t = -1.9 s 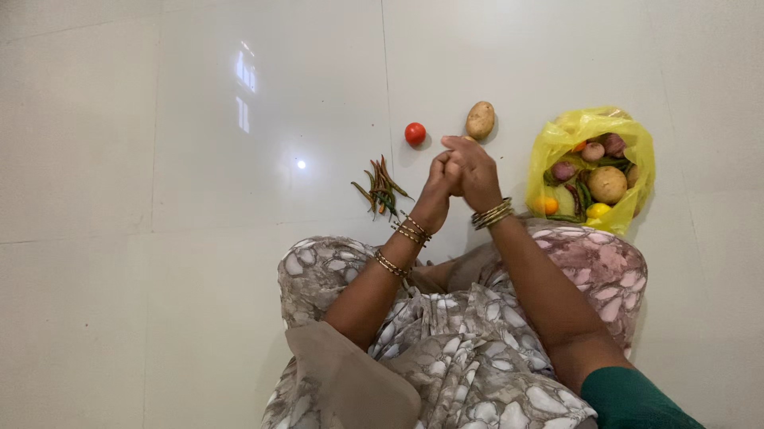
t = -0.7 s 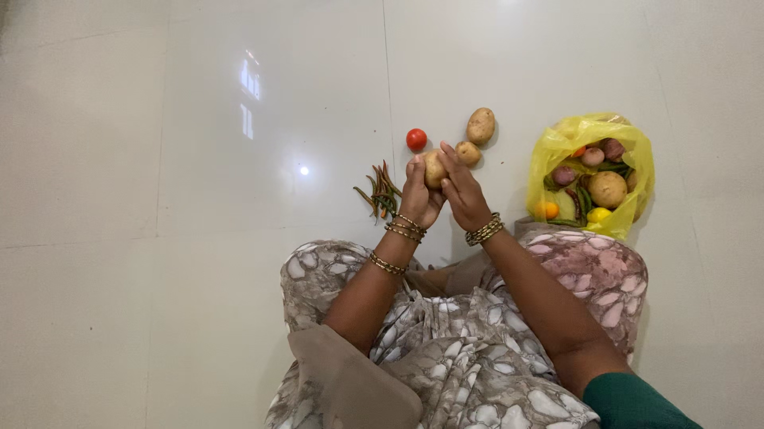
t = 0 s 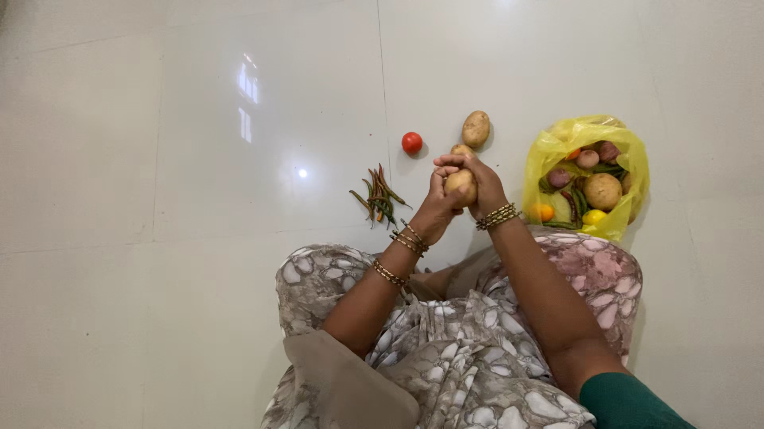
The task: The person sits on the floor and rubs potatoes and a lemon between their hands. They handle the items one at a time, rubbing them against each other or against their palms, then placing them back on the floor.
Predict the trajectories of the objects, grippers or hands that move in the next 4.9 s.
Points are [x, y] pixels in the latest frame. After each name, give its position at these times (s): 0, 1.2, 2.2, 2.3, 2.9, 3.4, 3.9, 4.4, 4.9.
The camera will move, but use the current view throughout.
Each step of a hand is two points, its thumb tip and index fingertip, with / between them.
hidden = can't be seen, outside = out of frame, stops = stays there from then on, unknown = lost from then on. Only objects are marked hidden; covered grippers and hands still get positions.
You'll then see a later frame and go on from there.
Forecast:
medium round potato: [461, 187] [463, 190] [460, 185] [460, 183] [426, 160] [461, 183] [422, 160] [449, 183] [429, 172]
left hand: [464, 184]/[457, 170] [468, 189]/[464, 171] [460, 182]/[459, 160] [460, 182]/[459, 161] [408, 157]/[423, 144] [459, 179]/[463, 160] [408, 156]/[416, 142] [434, 167]/[455, 160] [422, 165]/[423, 155]
right hand: [470, 151]/[443, 158] [474, 147]/[454, 147] [472, 153]/[464, 133] [479, 150]/[468, 133] [422, 196]/[423, 161] [480, 149]/[473, 132] [417, 208]/[418, 171] [444, 167]/[442, 143] [432, 183]/[445, 148]

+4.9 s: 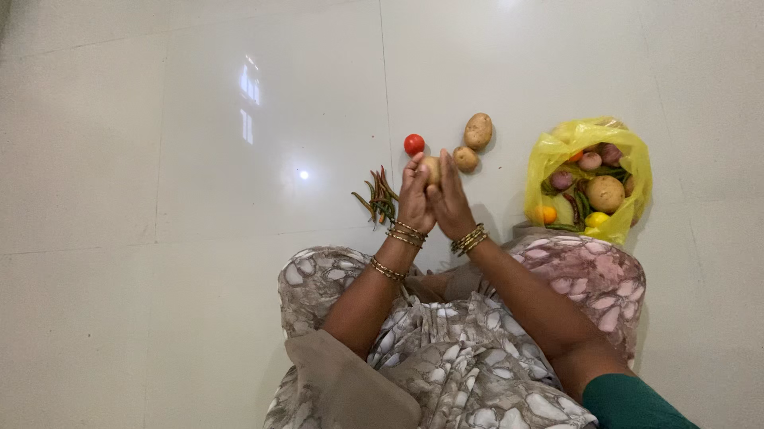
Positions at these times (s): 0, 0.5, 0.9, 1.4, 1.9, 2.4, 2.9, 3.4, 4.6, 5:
medium round potato: [430, 173] [425, 167] [459, 188] [423, 167] [447, 185] [431, 171] [438, 177] [445, 183] [448, 179] [420, 171]
left hand: [422, 166]/[423, 156] [413, 162]/[417, 151] [454, 180]/[456, 164] [407, 161]/[414, 145] [431, 172]/[454, 163] [403, 162]/[434, 150] [418, 169]/[444, 156] [424, 170]/[453, 158] [446, 178]/[444, 159] [418, 167]/[410, 153]
right hand: [433, 184]/[445, 150] [427, 198]/[441, 159] [489, 150]/[477, 133] [423, 197]/[433, 162] [446, 172]/[445, 148] [429, 186]/[432, 157] [437, 182]/[436, 157] [449, 170]/[446, 155] [463, 166]/[450, 151] [430, 197]/[441, 164]

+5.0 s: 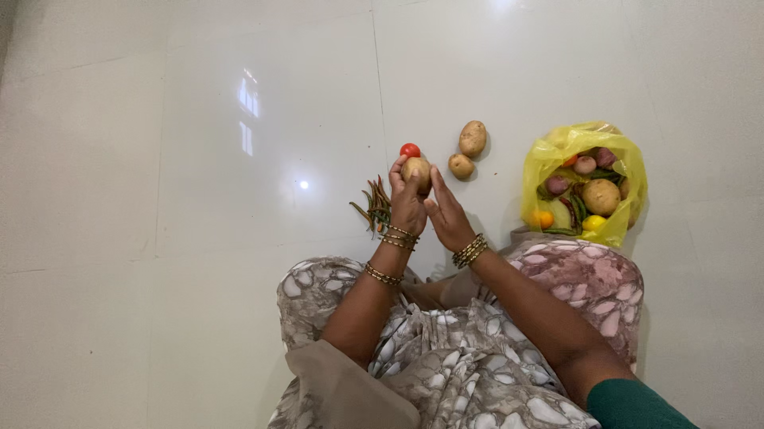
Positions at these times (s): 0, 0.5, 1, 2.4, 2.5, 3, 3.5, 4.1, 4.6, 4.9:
medium round potato: [415, 174] [421, 176] [445, 202] [436, 193] [447, 199] [430, 187] [417, 184] [428, 185] [442, 202] [429, 206]
left hand: [414, 171]/[406, 157] [416, 174]/[411, 160] [435, 193]/[443, 182] [437, 187]/[435, 181] [447, 191]/[446, 184] [423, 183]/[429, 177] [413, 178]/[411, 168] [416, 178]/[432, 174] [438, 193]/[430, 183] [411, 186]/[434, 190]
right hand: [426, 200]/[436, 167] [426, 206]/[440, 170] [460, 177]/[440, 168] [446, 187]/[445, 166] [464, 174]/[455, 158] [430, 200]/[433, 172] [423, 201]/[428, 177] [431, 195]/[433, 168] [446, 181]/[433, 179] [427, 209]/[422, 185]

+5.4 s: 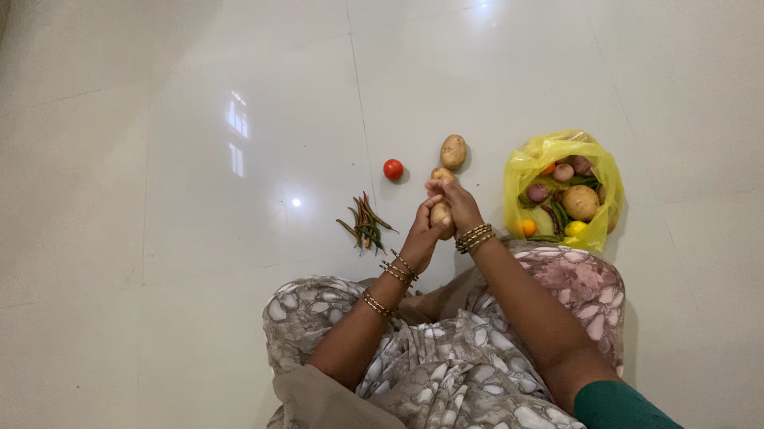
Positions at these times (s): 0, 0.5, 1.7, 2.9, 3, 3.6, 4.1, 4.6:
medium round potato: [442, 219] [396, 194] [417, 197] [404, 195] [405, 195] [439, 213] [405, 195] [424, 206]
left hand: [446, 219]/[441, 198] [381, 186]/[390, 176] [395, 193]/[417, 183] [397, 189]/[398, 179] [397, 190]/[398, 179] [440, 208]/[442, 194] [390, 189]/[396, 181] [407, 194]/[427, 190]
right hand: [448, 180]/[430, 183] [398, 229]/[398, 196] [411, 211]/[406, 187] [406, 216]/[406, 196] [407, 216]/[407, 196] [444, 178]/[427, 179] [407, 220]/[412, 189] [432, 191]/[421, 179]

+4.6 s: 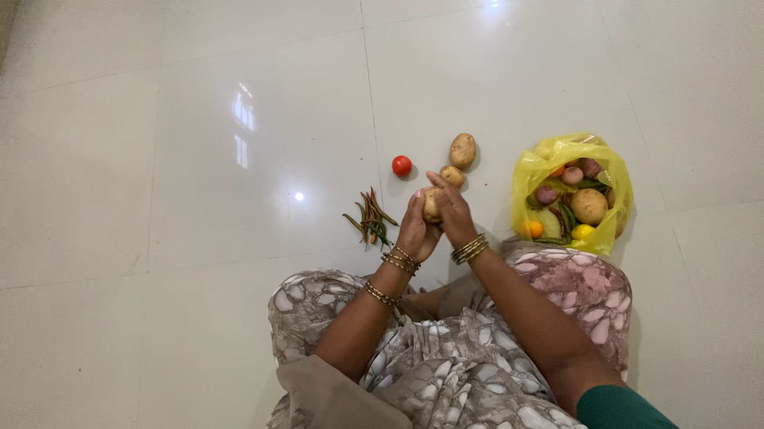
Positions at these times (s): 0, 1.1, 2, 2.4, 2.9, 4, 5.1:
medium round potato: [432, 205] [421, 195] [438, 208] [445, 213] [414, 196] [425, 204] [435, 205]
left hand: [416, 193]/[435, 189] [408, 188]/[424, 181] [405, 189]/[432, 181] [448, 208]/[445, 190] [397, 187]/[409, 181] [417, 192]/[426, 188] [434, 192]/[438, 187]
right hand: [441, 190]/[430, 178] [423, 208]/[425, 178] [422, 204]/[416, 185] [450, 179]/[431, 184] [416, 214]/[423, 185] [428, 199]/[421, 188] [441, 189]/[438, 171]

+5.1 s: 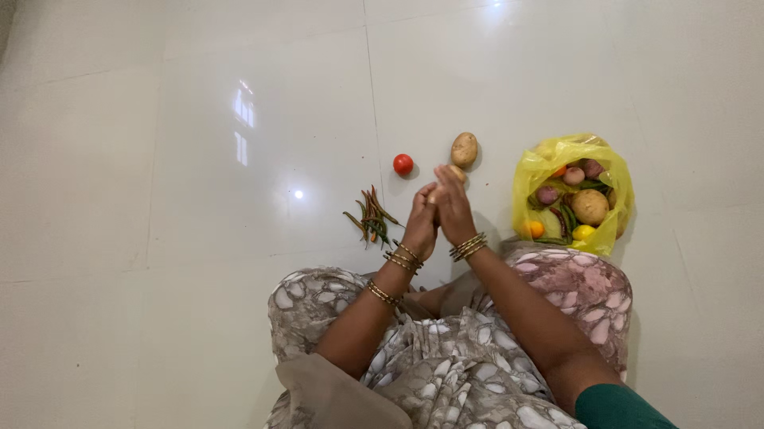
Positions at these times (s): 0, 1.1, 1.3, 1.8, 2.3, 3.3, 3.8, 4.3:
medium round potato: [434, 203] [442, 199] [448, 204] [453, 175] [459, 147] stops
red tomato: [403, 163] [403, 163] [403, 163] [403, 163] [416, 146] [411, 165] stops
left hand: [434, 191]/[437, 185] [434, 183]/[432, 180] [432, 188]/[422, 176] [432, 220]/[410, 198] [431, 222]/[403, 197] [422, 228]/[409, 199] [432, 245]/[421, 215] [436, 243]/[424, 217]
right hand: [441, 187]/[437, 169] [442, 191]/[442, 180] [452, 193]/[454, 185] [453, 147]/[444, 135] [421, 164]/[412, 156] [572, 174]/[595, 148] [562, 176]/[587, 164] [559, 171]/[583, 168]

